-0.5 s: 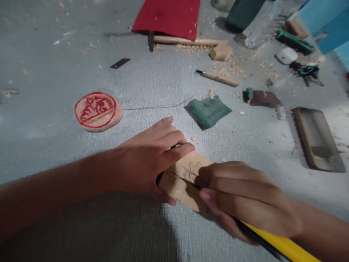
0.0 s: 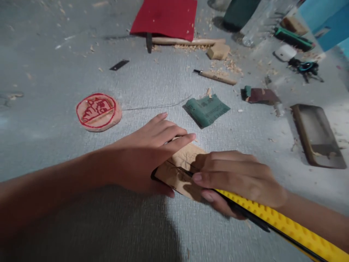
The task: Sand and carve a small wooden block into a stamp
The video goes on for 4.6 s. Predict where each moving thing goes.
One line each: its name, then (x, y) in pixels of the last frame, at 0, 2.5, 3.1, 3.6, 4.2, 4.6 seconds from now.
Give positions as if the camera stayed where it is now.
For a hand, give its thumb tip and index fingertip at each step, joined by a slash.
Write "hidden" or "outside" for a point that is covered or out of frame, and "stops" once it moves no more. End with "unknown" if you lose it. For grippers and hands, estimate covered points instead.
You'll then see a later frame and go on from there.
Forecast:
yellow and black utility knife: (264, 217) (258, 214) (266, 213) (259, 212) (254, 211) (259, 208)
left hand: (175, 193)/(199, 144) (179, 186)/(192, 143) (178, 182)/(192, 144) (181, 181)/(189, 142) (176, 184)/(190, 142) (177, 188)/(189, 142)
right hand: (199, 184)/(192, 183) (207, 181)/(206, 196) (224, 184)/(225, 198) (210, 183)/(213, 199) (206, 186)/(204, 194) (208, 179)/(216, 202)

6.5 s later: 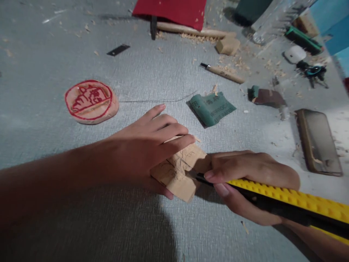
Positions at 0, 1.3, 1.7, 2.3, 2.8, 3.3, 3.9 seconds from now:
yellow and black utility knife: (275, 202) (284, 193) (279, 181) (285, 175) (265, 218) (263, 225) hidden
right hand: (213, 184)/(209, 188) (218, 182)/(213, 188) (206, 175)/(205, 178) (219, 179)/(217, 176) (205, 191)/(194, 184) (216, 196)/(218, 200) unknown

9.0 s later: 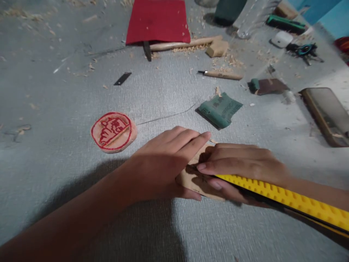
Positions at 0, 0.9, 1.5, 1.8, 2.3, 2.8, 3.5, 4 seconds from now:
yellow and black utility knife: (270, 195) (279, 190) (283, 184) (286, 188) (291, 195) (313, 187) (301, 182) (294, 185)
square wooden block with drawn design: (201, 171) (197, 171) (200, 172) (198, 171) (197, 172) (199, 173) (193, 166) (194, 168)
left hand: (201, 197)/(216, 140) (196, 185)/(209, 150) (198, 189)/(206, 154) (196, 186)/(199, 147) (199, 192)/(208, 150) (193, 187)/(204, 147) (189, 185)/(213, 146) (202, 192)/(206, 141)
right hand: (206, 179)/(197, 174) (215, 179)/(210, 180) (226, 181)/(227, 185) unknown

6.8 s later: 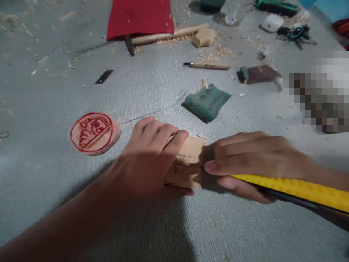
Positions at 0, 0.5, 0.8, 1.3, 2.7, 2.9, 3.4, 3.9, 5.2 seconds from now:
yellow and black utility knife: (284, 189) (273, 187) (266, 184) (279, 170) (259, 170) (263, 148) (261, 127) (277, 138) hidden
left hand: (189, 178)/(190, 141) (191, 182)/(191, 136) (190, 178)/(192, 138) (197, 191)/(187, 137) (189, 183)/(194, 141) (192, 187)/(192, 139) (189, 189)/(193, 140) (194, 194)/(191, 138) (190, 186)/(189, 140)
right hand: (218, 180)/(212, 179) (208, 176)/(202, 178) (207, 177)/(201, 179) (213, 170)/(206, 169) (207, 174)/(200, 173) (199, 169)/(202, 171) (199, 153)/(192, 156) (212, 163)/(198, 161) unknown

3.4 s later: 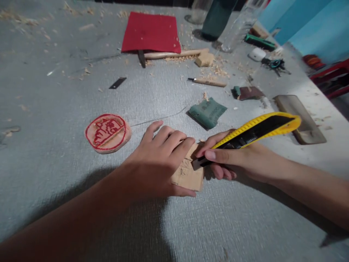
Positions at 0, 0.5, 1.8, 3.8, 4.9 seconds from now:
yellow and black utility knife: (251, 135) (263, 144) hidden (275, 197) (279, 185)
left hand: (191, 189)/(195, 145) (196, 194)/(193, 143) (193, 187)/(192, 145) (188, 182)/(194, 145) (186, 180)/(193, 143)
right hand: (203, 155)/(196, 158) (214, 163)/(201, 162) unknown

